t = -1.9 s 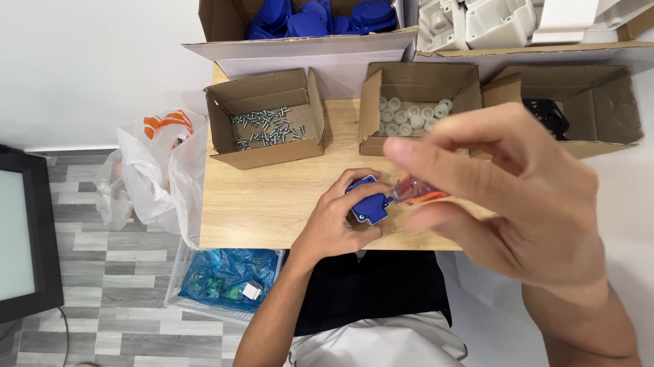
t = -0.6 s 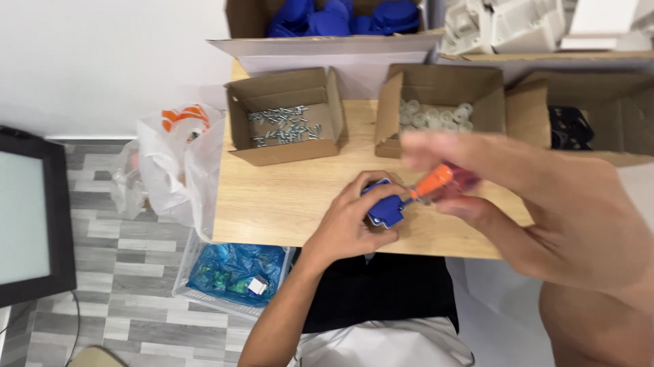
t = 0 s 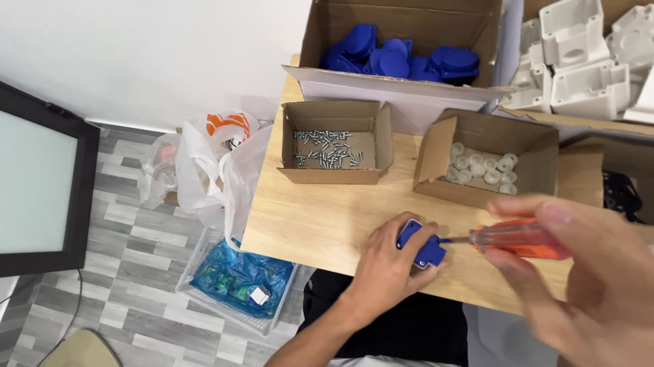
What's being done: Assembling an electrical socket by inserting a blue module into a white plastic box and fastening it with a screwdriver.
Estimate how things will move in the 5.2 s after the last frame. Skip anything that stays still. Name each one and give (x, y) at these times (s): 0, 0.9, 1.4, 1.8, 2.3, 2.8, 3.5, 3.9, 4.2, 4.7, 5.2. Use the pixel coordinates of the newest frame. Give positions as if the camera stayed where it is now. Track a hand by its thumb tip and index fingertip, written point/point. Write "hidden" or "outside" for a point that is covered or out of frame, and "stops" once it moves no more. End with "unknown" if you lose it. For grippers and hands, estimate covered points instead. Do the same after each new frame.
blue and white socket assembly: (422, 246) (409, 231) (408, 232) (405, 233) (390, 228) (390, 228) (390, 228) (390, 228) (390, 228) (391, 229) (405, 247)
orange-handled screwdriver: (490, 239) (423, 166) (399, 141) (422, 143) (540, 235) (511, 304) (509, 317) (521, 329) (567, 329) (584, 269) (551, 236)
small silver screw: hidden hidden hidden (334, 124) (383, 194) (381, 285) (373, 284) (391, 293) (401, 297) (445, 258) (447, 245)
left hand: (444, 265)/(434, 227) (414, 242)/(412, 206) (411, 238)/(411, 205) (411, 250)/(411, 207) (368, 251)/(355, 206) (387, 290)/(397, 279) (379, 293)/(379, 283) (389, 306)/(394, 302) (386, 275)/(378, 247) (414, 249)/(405, 205) (410, 269)/(436, 237)

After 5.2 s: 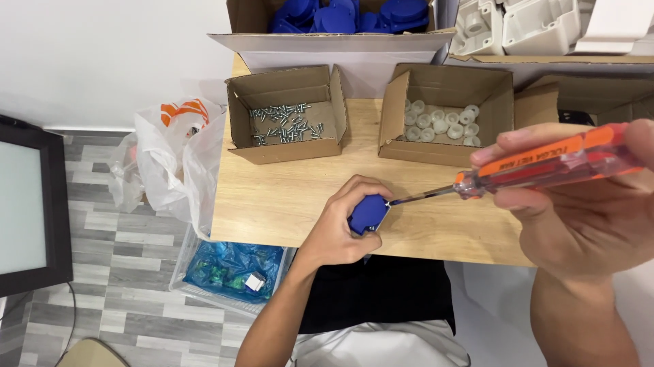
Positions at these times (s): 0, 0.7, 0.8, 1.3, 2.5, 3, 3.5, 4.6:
orange-handled screwdriver: (485, 179) (435, 173) (437, 171) (440, 168) (429, 164) (428, 169) (426, 173) (424, 178)
right hand: (512, 190)/(615, 124) (441, 181)/(503, 93) (422, 182)/(477, 103) (425, 165)/(469, 104) (432, 162)/(455, 93) (407, 183)/(442, 109) (416, 180)/(434, 110) (430, 186)/(435, 120)

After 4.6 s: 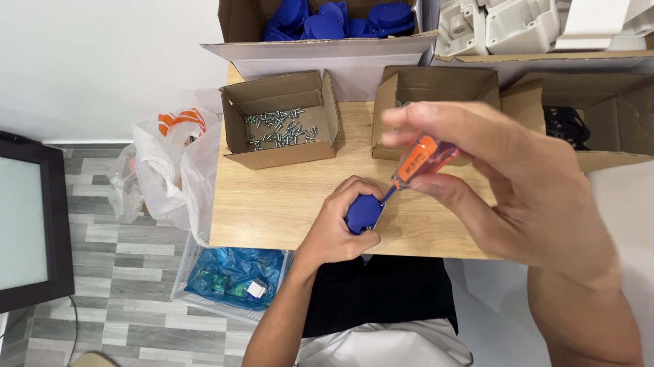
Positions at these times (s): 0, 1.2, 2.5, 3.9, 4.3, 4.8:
right hand: (416, 181)/(417, 117) (424, 182)/(430, 108) (409, 198)/(447, 110) (407, 192)/(404, 129) (404, 189)/(399, 135) (392, 191)/(406, 139)

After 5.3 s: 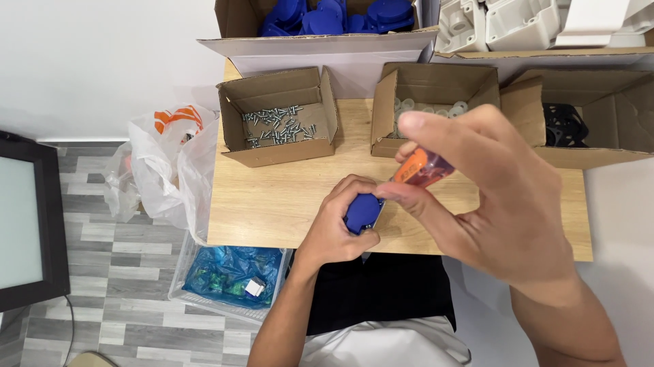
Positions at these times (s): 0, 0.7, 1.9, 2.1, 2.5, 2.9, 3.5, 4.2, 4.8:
blue and white socket assembly: (363, 212) (363, 213) (362, 213) (362, 213) (362, 214) (362, 214) (361, 214) (362, 214) (369, 224)
orange-handled screwdriver: (407, 176) (405, 180) (405, 178) (404, 177) (408, 182) (411, 186) (403, 182) (398, 181) (399, 208)
left hand: (370, 231)/(383, 197) (370, 232)/(381, 199) (371, 232)/(382, 200) (369, 233)/(381, 200) (370, 232)/(381, 199) (370, 233)/(381, 200) (368, 233)/(379, 201) (370, 232)/(381, 200) (383, 240)/(374, 200)
right hand: (387, 187)/(410, 127) (413, 187)/(418, 114) (383, 201)/(421, 135) (404, 189)/(418, 123) (383, 202)/(418, 136) (390, 214)/(428, 145) (382, 207)/(419, 137) (395, 200)/(408, 137) (390, 221)/(439, 175)

